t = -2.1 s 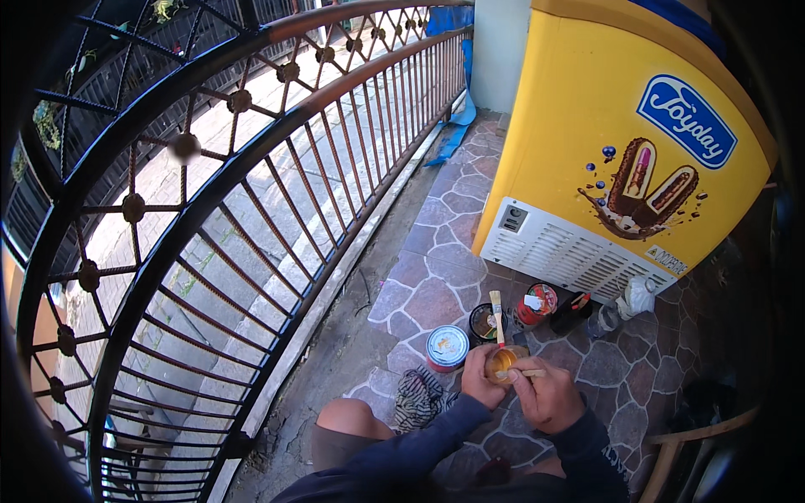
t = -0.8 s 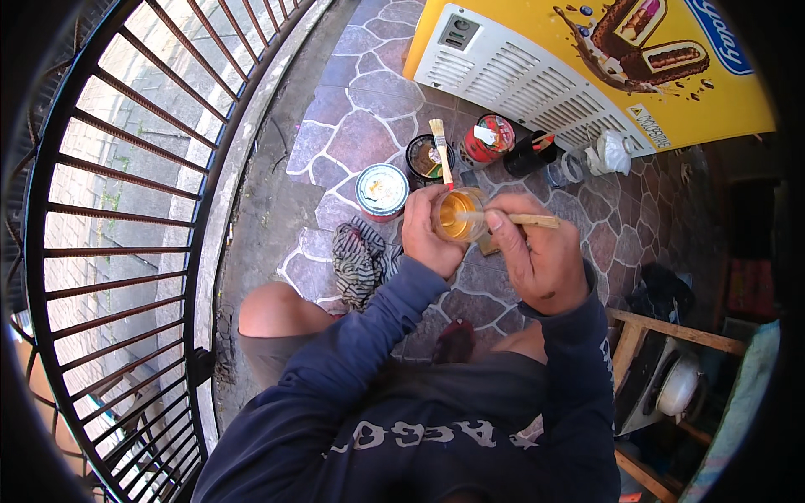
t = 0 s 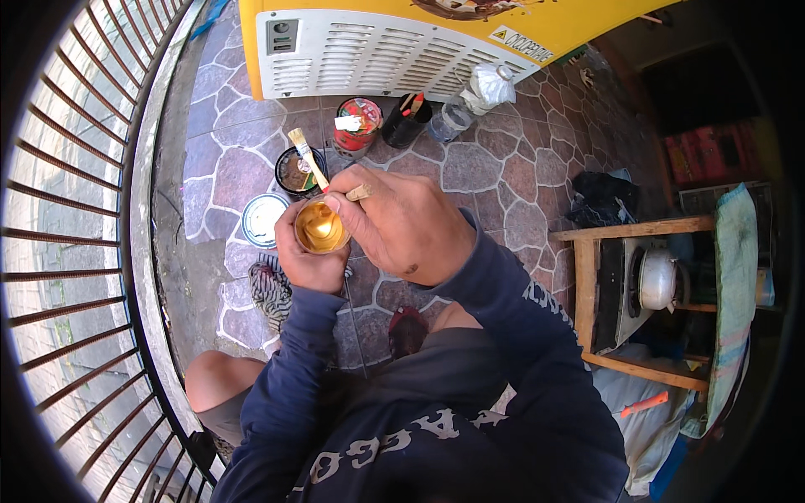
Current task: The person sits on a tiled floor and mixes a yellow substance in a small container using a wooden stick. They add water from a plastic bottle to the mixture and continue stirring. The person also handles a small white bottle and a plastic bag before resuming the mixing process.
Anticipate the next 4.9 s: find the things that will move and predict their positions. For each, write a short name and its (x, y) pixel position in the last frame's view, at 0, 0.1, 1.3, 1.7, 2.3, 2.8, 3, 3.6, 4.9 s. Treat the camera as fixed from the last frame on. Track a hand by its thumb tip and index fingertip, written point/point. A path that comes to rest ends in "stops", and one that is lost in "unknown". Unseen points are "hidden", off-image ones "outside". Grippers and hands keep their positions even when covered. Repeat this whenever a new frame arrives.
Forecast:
small clear cup of yellow paint: (322, 226) (322, 228) (319, 228) (310, 234) (327, 225) (326, 219) (323, 216) (326, 217) (353, 229)
wooden stirring stick: (348, 200) (348, 209) (350, 206) (342, 224) (363, 203) (393, 207) (414, 203) (435, 215) (414, 218)
left hand: (349, 227)/(306, 201) (348, 226)/(305, 201) (337, 222)/(302, 201) (341, 225)/(304, 201) (349, 230)/(309, 201) (346, 226)/(308, 200) (338, 227)/(303, 200) (342, 228)/(303, 200) (355, 245)/(330, 221)
right hand: (336, 218)/(334, 205) (337, 221)/(334, 208) (339, 223)/(337, 211) (333, 235)/(336, 221) (347, 218)/(344, 209) (390, 214)/(385, 205) (435, 201)/(428, 190) (475, 208)/(463, 200) (436, 211)/(428, 209)

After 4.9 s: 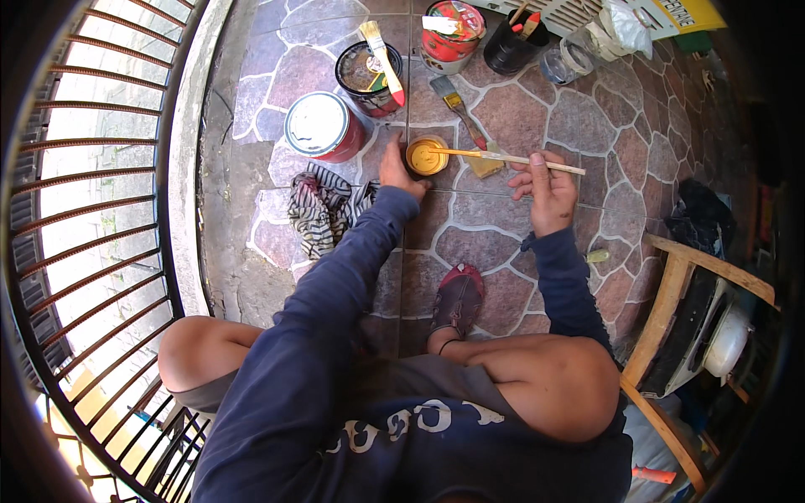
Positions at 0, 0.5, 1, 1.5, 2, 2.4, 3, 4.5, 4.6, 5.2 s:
wooden stirring stick: (507, 158) (504, 165) (507, 164) (506, 164) (505, 162) (513, 164) (488, 175) (489, 171) (490, 169) (495, 168)
paintbrush with red-tipped pale wooden handle: (384, 62) (381, 56) (371, 44) (362, 61) (375, 127) (385, 178) (415, 179) (419, 183) (418, 177) (414, 176)
left hand: (427, 175)/(402, 140) (404, 75)/(369, 77) (391, 65)/(367, 68) (358, 71)/(360, 84) (355, 146)/(373, 165) (367, 183)/(389, 194) (403, 188)/(414, 192) (402, 196)/(416, 197) (400, 190)/(417, 192) (399, 189)/(415, 189)
right hand: (536, 157)/(527, 152) (523, 165)/(516, 158) (528, 165)/(519, 158) (527, 164)/(517, 159) (533, 163)/(522, 158) (550, 167)/(538, 162) (531, 180)/(518, 176) (540, 189)/(535, 181) (537, 191)/(533, 181) (543, 197)/(542, 186)

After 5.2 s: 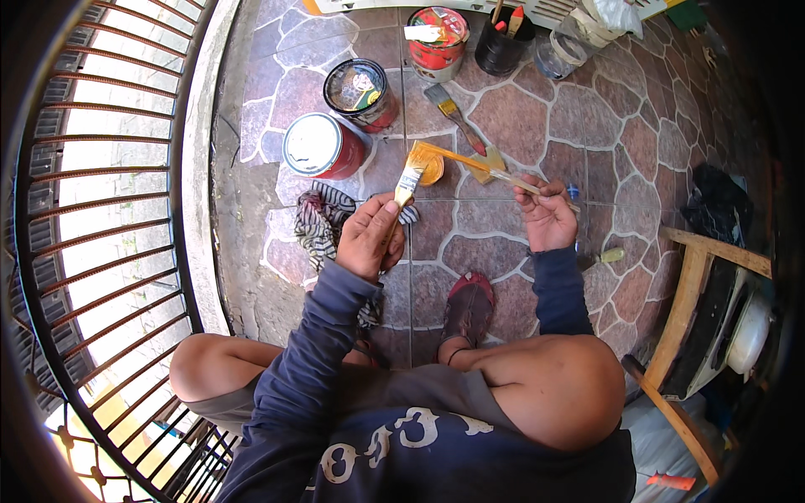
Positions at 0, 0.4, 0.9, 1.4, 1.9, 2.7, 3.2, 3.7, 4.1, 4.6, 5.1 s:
wooden stirring stick: (493, 172) (495, 172) (471, 164) (470, 167) (478, 169) (496, 170) (487, 177) (481, 169) (473, 149) (325, 150) (324, 159)
paintbrush with red-tipped pale wooden handle: (405, 189) (404, 190) (411, 195) (416, 191) (412, 189) (390, 182) (377, 178) (384, 174) (295, 164) (251, 178) (466, 196)
left hand: (392, 202)/(409, 201) (392, 201)/(409, 200) (397, 204)/(414, 198) (399, 204)/(421, 205) (391, 200)/(416, 202) (371, 194)/(399, 196) (358, 191)/(386, 193) (360, 190)/(389, 189) (291, 182)/(310, 167) (249, 190)/(266, 183) (460, 198)/(465, 198)
right hand: (545, 198)/(542, 187) (541, 193)/(536, 180) (521, 182)/(514, 171) (516, 193)/(511, 180) (528, 203)/(524, 191) (536, 218)/(530, 222) (517, 236)/(511, 241) (534, 195)/(525, 179) (502, 183)/(498, 172) (352, 195)/(334, 166) (473, 225)/(469, 201)

